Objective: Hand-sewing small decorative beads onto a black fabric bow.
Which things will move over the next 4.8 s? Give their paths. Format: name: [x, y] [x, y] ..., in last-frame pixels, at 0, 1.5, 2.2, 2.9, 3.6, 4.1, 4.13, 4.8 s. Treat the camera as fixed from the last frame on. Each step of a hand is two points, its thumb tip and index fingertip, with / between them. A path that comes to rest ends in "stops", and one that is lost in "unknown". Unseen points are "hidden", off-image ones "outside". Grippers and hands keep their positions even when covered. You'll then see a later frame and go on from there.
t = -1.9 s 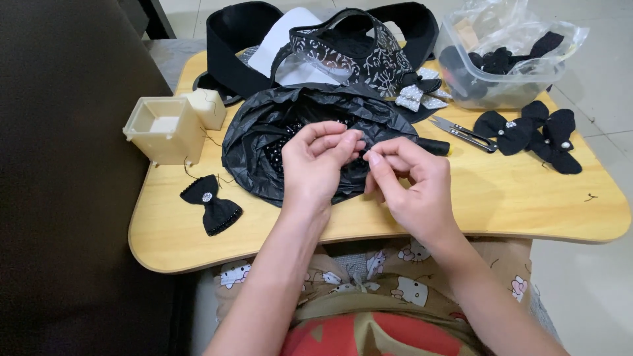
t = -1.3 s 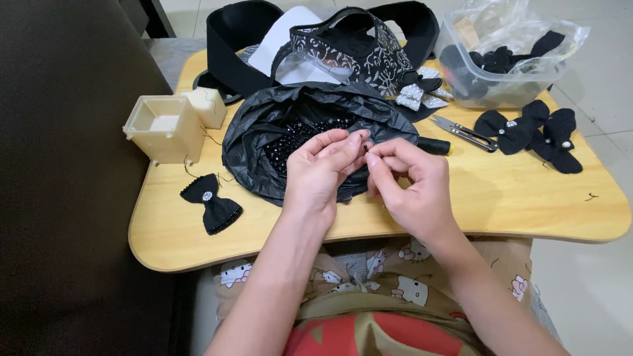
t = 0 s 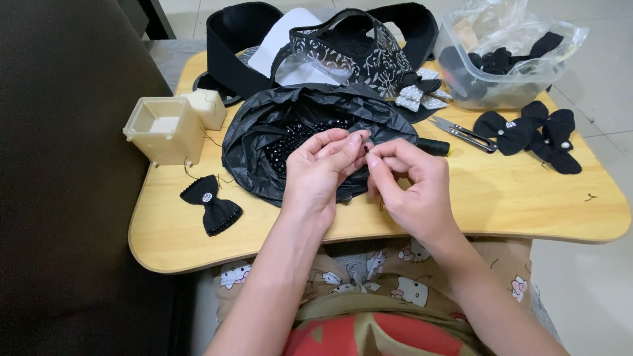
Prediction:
black fabric bow with rhinestone center and beaded edges: [209, 202] [209, 202] [209, 202] [209, 202] [209, 202] [187, 202] [194, 205] [307, 220]
sewing needle with black thread: [366, 148] [405, 138] hidden hidden hidden hidden hidden hidden
left hand: [358, 137]/[345, 134] [335, 159]/[336, 154] [369, 137]/[377, 134] [381, 130]/[384, 127] [285, 131]/[287, 149] [217, 135]/[225, 155] [231, 137]/[236, 156] [341, 171]/[343, 179]
right hand: [371, 159]/[361, 169] [392, 140]/[394, 125] [371, 149]/[364, 149] [379, 145]/[368, 164] [481, 94]/[473, 100] [542, 89]/[525, 101] [536, 92]/[527, 100] [346, 160]/[333, 171]

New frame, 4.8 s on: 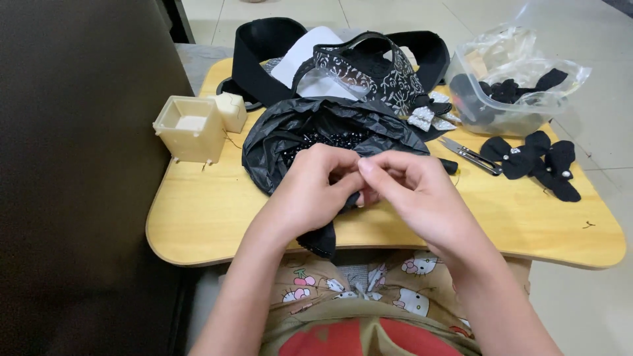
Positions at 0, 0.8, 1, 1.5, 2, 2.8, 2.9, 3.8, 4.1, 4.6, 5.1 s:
black fabric bow with rhinestone center and beaded edges: [324, 223] [355, 206] [357, 203] [359, 202] [365, 203] [367, 201] [367, 202] [364, 204] [365, 202] [363, 198] [271, 173]
left hand: [359, 180]/[361, 188] [351, 186]/[359, 175] [353, 183]/[360, 169] [355, 171]/[365, 162] [340, 157]/[348, 155] [350, 151]/[361, 144] [370, 172]/[374, 157] [369, 183]/[370, 169] [370, 177]/[373, 168] [364, 172]/[370, 165] [259, 145]/[259, 135]
right hand: [365, 170]/[351, 181] [384, 168]/[377, 176] [384, 169]/[375, 172] [379, 177]/[372, 172] [381, 181]/[375, 176] [385, 174]/[378, 174] [386, 173]/[379, 173] [387, 172]/[382, 168] [387, 172]/[382, 167] [395, 169]/[390, 164] [514, 133]/[507, 144]

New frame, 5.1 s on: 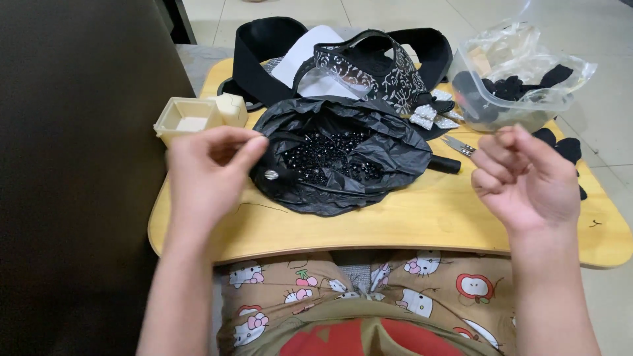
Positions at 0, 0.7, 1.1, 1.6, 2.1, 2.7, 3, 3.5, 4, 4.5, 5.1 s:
black fabric bow with rhinestone center and beaded edges: [271, 174] [235, 158] [310, 161] [322, 169] [329, 171] [333, 170] [336, 171] stops
sewing needle with black thread: hidden hidden [357, 145] [335, 145] [337, 145] [340, 143] stops
left hand: [259, 145]/[259, 135] [213, 130]/[211, 118] [296, 136]/[295, 125] [321, 142]/[321, 138] [326, 144]/[326, 137] [329, 144]/[329, 137] stops
right hand: [520, 130]/[512, 141] [525, 124]/[516, 127] [369, 150]/[363, 157] [343, 158]/[327, 171] [345, 157]/[331, 171] [349, 157]/[333, 168] [350, 153]/[335, 164] [353, 151]/[336, 163] [353, 151]/[338, 163] [354, 157]/[340, 169] [353, 157]/[340, 169]

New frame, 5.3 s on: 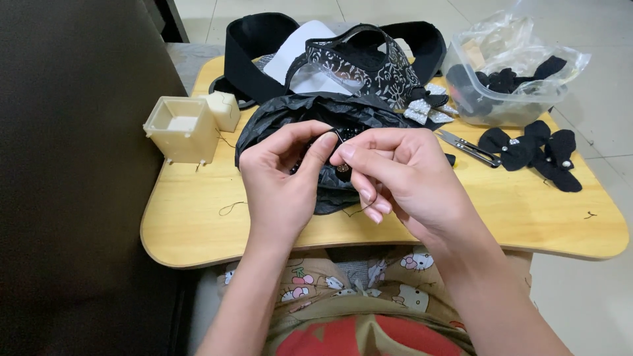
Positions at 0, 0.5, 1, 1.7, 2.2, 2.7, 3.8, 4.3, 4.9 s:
black fabric bow with rhinestone center and beaded edges: [334, 170] [335, 169] [337, 170] [227, 199] [231, 192] [290, 182] [338, 189] [351, 189] [346, 187]
sewing needle with black thread: [339, 137] [339, 129] [424, 113] [517, 96] [510, 109] hidden [361, 160] [365, 145] [376, 136]
left hand: [330, 140]/[330, 133] [330, 141]/[330, 133] [343, 159]/[345, 149] [226, 169]/[234, 160] [236, 171]/[242, 146] [296, 162]/[295, 133] [350, 153]/[356, 147] [356, 151]/[362, 151] [344, 146]/[356, 148]
right hand: [349, 152]/[335, 163] [350, 144]/[348, 140] [368, 137]/[361, 130] [532, 92]/[520, 100] [525, 103]/[514, 112] [426, 121]/[426, 112] [371, 160]/[369, 160] [377, 151]/[374, 155] [387, 139]/[382, 137]

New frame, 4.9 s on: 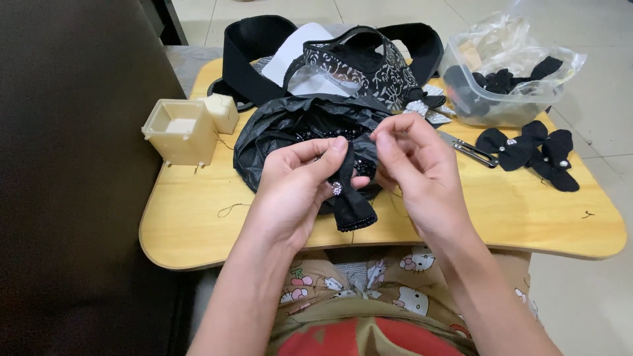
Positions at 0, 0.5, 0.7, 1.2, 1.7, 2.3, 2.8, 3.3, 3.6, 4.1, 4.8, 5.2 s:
black fabric bow with rhinestone center and beaded edges: [342, 188] [345, 189] [345, 189] [345, 189] [348, 190] [351, 192] [349, 192] [346, 204] [292, 166] [205, 176] [204, 205] [212, 203]
sewing needle with black thread: [371, 137] [361, 150] [361, 150] [361, 150] [363, 152] [364, 151] [361, 148] [349, 153] [372, 147] [406, 137] [444, 126] [444, 128]
left hand: [339, 148]/[352, 149] [343, 148]/[350, 147] [343, 148]/[352, 148] [345, 148]/[354, 150] [348, 150]/[356, 153] [349, 152]/[357, 152] [348, 151]/[355, 152] [350, 166]/[354, 164] [306, 158]/[303, 159] [219, 164]/[212, 161] [230, 176]/[229, 168] [223, 169]/[223, 168]
right hand: [382, 140]/[377, 138] [370, 154]/[370, 153] [370, 154]/[372, 152] [370, 154]/[372, 153] [369, 155]/[370, 152] [368, 157]/[368, 152] [367, 158]/[364, 151] [356, 164]/[355, 155] [449, 106]/[432, 115] [494, 110]/[485, 123] [451, 127]/[450, 135] [450, 128]/[450, 136]

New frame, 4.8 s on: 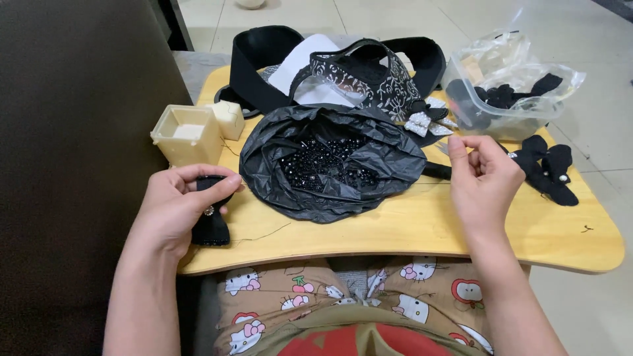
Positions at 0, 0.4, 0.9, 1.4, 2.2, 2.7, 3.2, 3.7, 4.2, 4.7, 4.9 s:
black fabric bow with rhinestone center and beaded edges: [210, 211] [217, 209] [244, 193] [235, 182] [310, 176] [363, 133] [365, 133] [353, 142] [348, 147] [324, 179] [316, 196]
left hand: [237, 183]/[235, 175] [230, 175]/[229, 175] [239, 162]/[232, 159] [226, 150]/[222, 150] [305, 138]/[298, 142] [348, 183]/[357, 210] [197, 205]/[201, 192] [202, 185]/[207, 178] [207, 194]/[212, 179] [266, 155]/[274, 143] [318, 158]/[319, 145]
right hand: [454, 140]/[454, 148] [454, 141]/[453, 149] [450, 141]/[451, 150] [427, 149]/[432, 150] [328, 191]/[324, 188] [370, 154]/[368, 156] [371, 152]/[369, 156] [361, 160]/[360, 160] [357, 165]/[355, 163] [341, 192]/[340, 190] [335, 205]/[333, 202]

